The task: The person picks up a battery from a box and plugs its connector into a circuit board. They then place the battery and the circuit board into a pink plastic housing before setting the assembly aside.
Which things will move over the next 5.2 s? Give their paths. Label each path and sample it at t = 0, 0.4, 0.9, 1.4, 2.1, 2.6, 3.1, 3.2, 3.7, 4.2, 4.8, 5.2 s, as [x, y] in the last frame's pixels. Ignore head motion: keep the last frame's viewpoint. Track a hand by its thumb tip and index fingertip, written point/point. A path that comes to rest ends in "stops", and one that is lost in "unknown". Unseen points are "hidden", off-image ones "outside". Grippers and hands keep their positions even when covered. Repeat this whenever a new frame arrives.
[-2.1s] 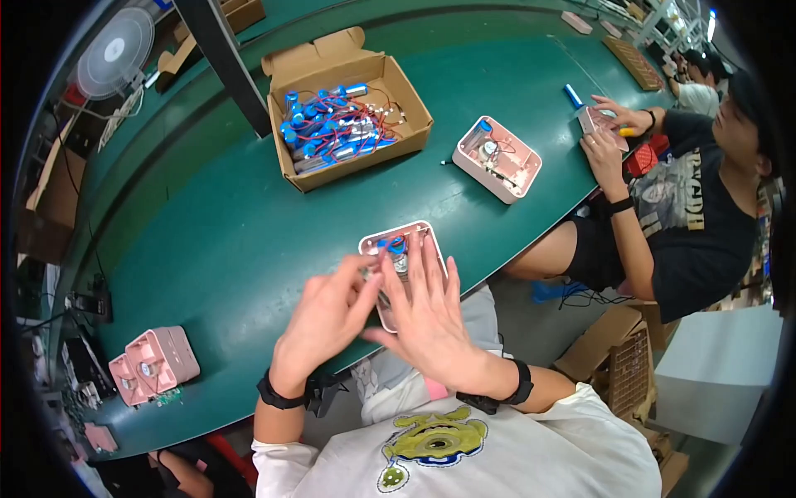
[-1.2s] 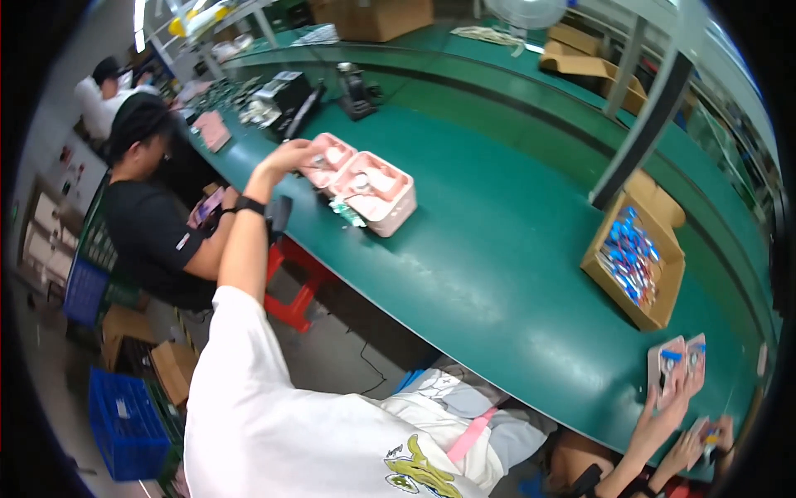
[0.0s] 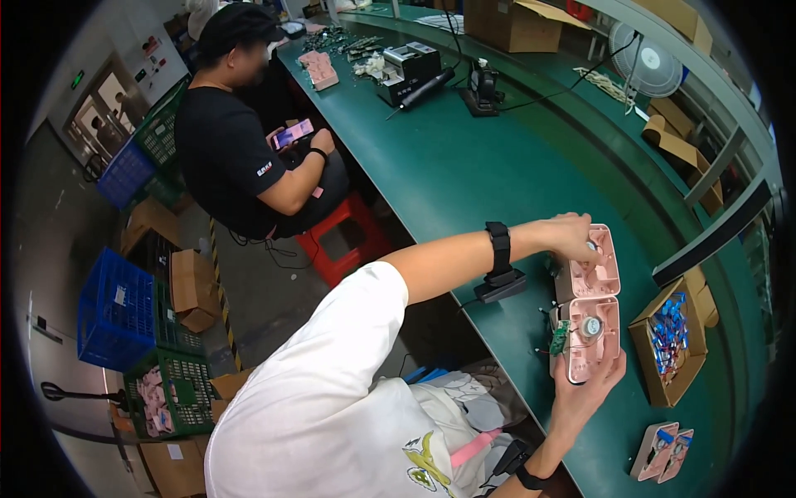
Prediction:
pink plastic housing: [592, 337] [617, 384] [612, 420] [590, 421] stops
pink plastic housing: [558, 342] [580, 326] stops
pink plastic housing: [593, 261] [593, 260] [608, 272] stops
pink plastic housing: [562, 281] [581, 290] [611, 305] stops
blue battery with wires: hidden hidden hidden hidden hidden hidden hidden hidden hidden hidden [686, 381] [648, 413]
small green circuit board: [560, 337] [593, 373] [609, 410] [630, 399] [624, 395] [618, 396] [614, 398] [613, 398] [616, 392] stops
left hand: [600, 265]/[578, 232] [598, 228]/[591, 196] [596, 406]/[614, 392] [613, 396]/[619, 390] stops
right hand: [565, 360]/[611, 337] [587, 395]/[628, 394] [600, 432]/[622, 429] [632, 421]/[634, 420] [617, 416]/[622, 416] [612, 415]/[616, 414] [612, 417]/[617, 413] [612, 417]/[618, 412] [616, 412]/[622, 408] [666, 350]/[671, 341] [711, 369]/[713, 358] [674, 410]/[672, 403]

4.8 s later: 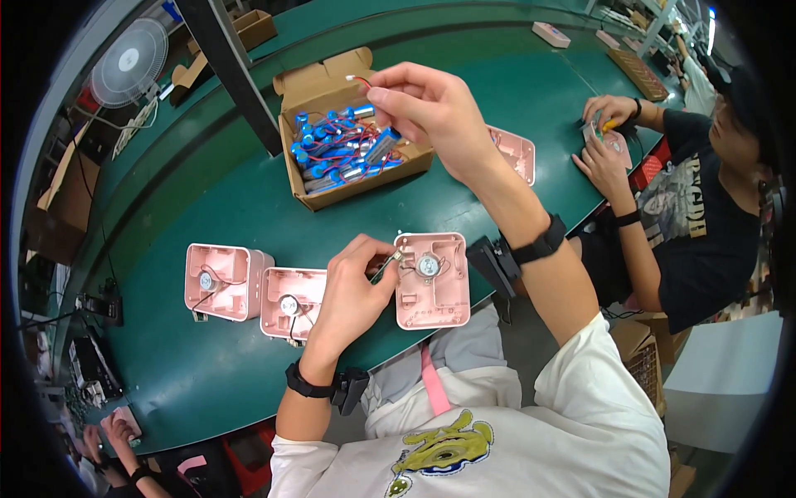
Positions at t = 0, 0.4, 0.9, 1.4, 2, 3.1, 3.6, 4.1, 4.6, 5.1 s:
pink plastic housing: [432, 280] [432, 280] [432, 280] [432, 280] [432, 280] [432, 280] [432, 280] [447, 237] [474, 174] [474, 174]
pink plastic housing: [294, 304] [294, 304] [294, 304] [294, 304] [294, 304] [294, 304] [294, 304] [294, 304] [304, 303] [367, 297]
blue battery with wires: [382, 146] [423, 213] [418, 228] [429, 232] [399, 225] [416, 227] [424, 261] [441, 218] [464, 160] [464, 160]
small green circuit board: [386, 264] [386, 262] [388, 258] [390, 257] [392, 259] [408, 292] [412, 308] [446, 264] [492, 189] [492, 189]
small green circuit board: [295, 341] [295, 341] [295, 341] [295, 341] [295, 341] hidden hidden hidden hidden [342, 323]
left hand: [397, 262]/[391, 255] [394, 261]/[391, 253] [392, 258]/[389, 250] [395, 257]/[389, 252] [398, 257]/[390, 255] [404, 279]/[397, 275] [401, 300]/[401, 298] [354, 279]/[359, 268] [296, 341]/[291, 332] [344, 327]/[343, 308]
right hand: [373, 94]/[363, 88] [430, 162]/[420, 163] [435, 214]/[432, 207] [429, 233]/[429, 226] [416, 247]/[416, 246] [419, 229]/[421, 216] [422, 326]/[439, 250] [440, 281]/[454, 224] [498, 203]/[502, 161] [389, 322]/[369, 318]

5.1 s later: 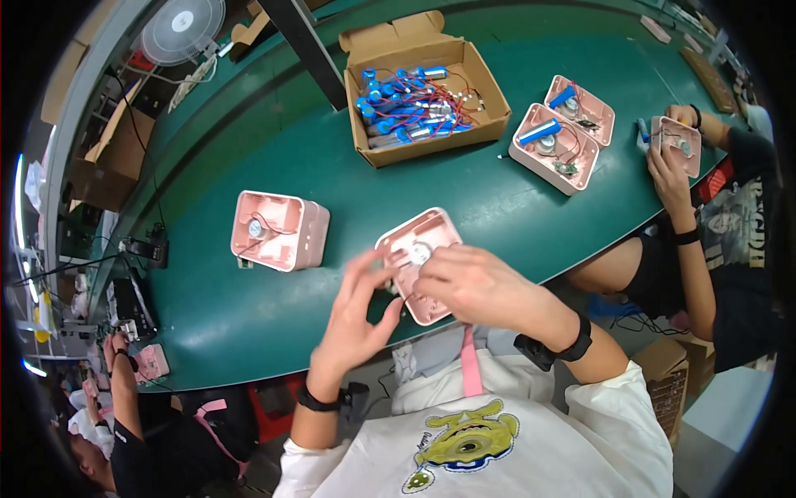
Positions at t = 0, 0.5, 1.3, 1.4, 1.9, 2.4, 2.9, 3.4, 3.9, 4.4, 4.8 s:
pink plastic housing: [420, 264] [484, 255] stops
blue battery with wires: hidden hidden hidden hidden hidden hidden hidden hidden [509, 136] [493, 195] [492, 208]
small green circuit board: [391, 288] [442, 214] [453, 218] [454, 217] [460, 218] [464, 223] [460, 218] [464, 220] [459, 224] [457, 219] [456, 227]
left hand: [391, 292]/[394, 272] [448, 226]/[452, 202] [461, 223]/[457, 212] [461, 224]/[456, 213] [462, 225]/[461, 212] [467, 230]/[467, 216] [465, 227]/[460, 216] [467, 226]/[462, 217] [465, 232]/[459, 222] [462, 229]/[459, 219] [463, 235]/[457, 222]
right hand: [440, 293]/[419, 286] [499, 206]/[496, 204] [488, 230]/[490, 225] [481, 218]/[483, 213] [478, 216]/[479, 209] [479, 216]/[476, 214] [464, 126]/[468, 121] [435, 110]/[433, 100] [511, 64]/[502, 54] [542, 150]/[524, 137] [547, 171]/[535, 163]

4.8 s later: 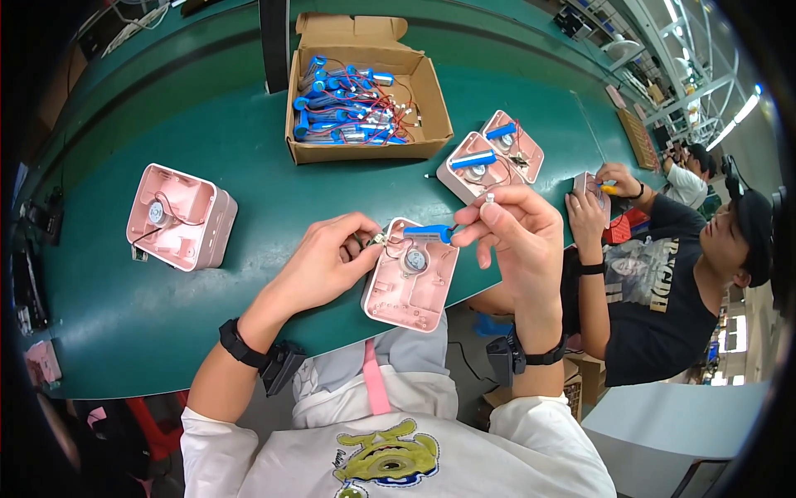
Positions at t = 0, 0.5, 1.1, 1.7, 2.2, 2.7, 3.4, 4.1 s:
pink plastic housing: [410, 275] [410, 275] [410, 275] [410, 275] [402, 272] [465, 225] [508, 181] [508, 181]
pink plastic housing: [172, 215] [172, 215] [172, 215] [172, 215] [172, 215] [172, 215] [317, 225] [394, 265]
blue battery with wires: [428, 232] [408, 229] [416, 228] [410, 226] [430, 237] [463, 189] [493, 146] [493, 146]
small green circuit board: [372, 240] [380, 233] [378, 240] [378, 247] [370, 245] [420, 224] [492, 194] [492, 194]
small green circuit board: [139, 254] [139, 254] [139, 254] [139, 254] [139, 254] hidden hidden [341, 240]
left hand: [379, 250]/[374, 236] [382, 244]/[374, 233] [382, 244]/[384, 231] [382, 246]/[387, 236] [370, 252]/[372, 242] [237, 223]/[220, 213] [313, 295]/[313, 293] [331, 241]/[350, 221]
right hand: [488, 204]/[477, 195] [404, 245]/[401, 237] [407, 247]/[401, 242] [407, 241]/[400, 238] [381, 295]/[390, 248] [439, 263]/[431, 213] [447, 268]/[461, 226] [414, 263]/[408, 252]

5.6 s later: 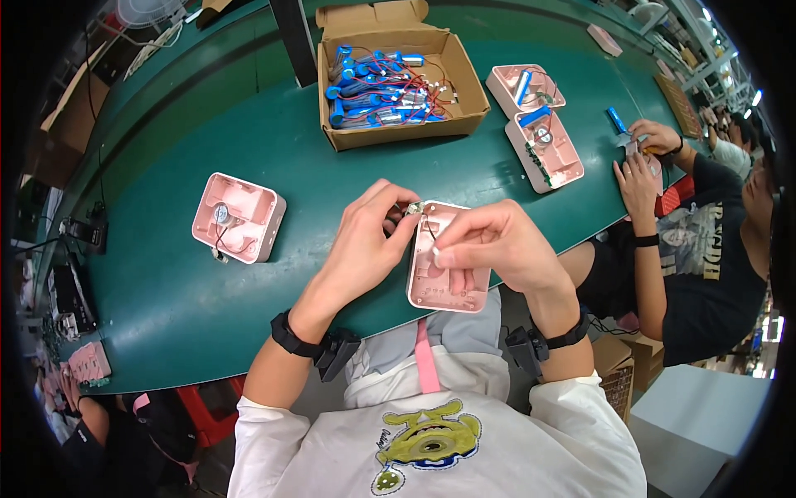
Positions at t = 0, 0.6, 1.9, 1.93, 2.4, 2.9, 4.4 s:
right hand: [444, 253]/[441, 258] [443, 213]/[446, 210] [442, 209]/[442, 206] [441, 209]/[441, 205] [444, 110]/[441, 93] [420, 68]/[418, 67] [451, 219]/[444, 213]

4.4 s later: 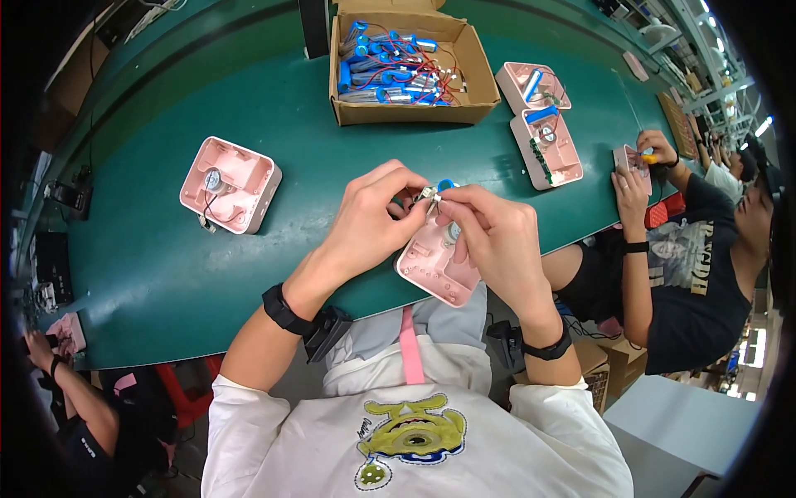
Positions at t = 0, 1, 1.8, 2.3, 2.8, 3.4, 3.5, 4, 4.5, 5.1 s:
pink plastic housing: [442, 253] [442, 253] [442, 253] [442, 253] [442, 253] [442, 253] [442, 253] [442, 253] [468, 249] [517, 163]
blue battery with wires: [446, 188] [450, 188] [448, 185] [450, 185] [449, 190] [456, 204] [456, 204] [464, 200] [459, 209] [497, 133]
small green circuit board: [419, 197] [417, 195] [421, 200] [423, 206] [429, 208] [420, 208] [420, 213] [412, 242] [447, 280] [504, 185]
left hand: [424, 206]/[427, 190] [425, 199]/[423, 188] [428, 202]/[429, 190] [428, 206]/[434, 191] [424, 216]/[434, 195] [421, 214]/[424, 195] [420, 218]/[425, 200] [416, 227]/[418, 215] [418, 270]/[428, 269] [319, 172]/[318, 162]
right hand: [452, 206]/[445, 200] [466, 203]/[461, 194] [445, 204]/[442, 205] [448, 204]/[445, 207] [449, 206]/[448, 212] [496, 205]/[489, 176] [478, 208]/[470, 176] [463, 214]/[459, 183] [477, 251]/[469, 196] [499, 208]/[515, 157]

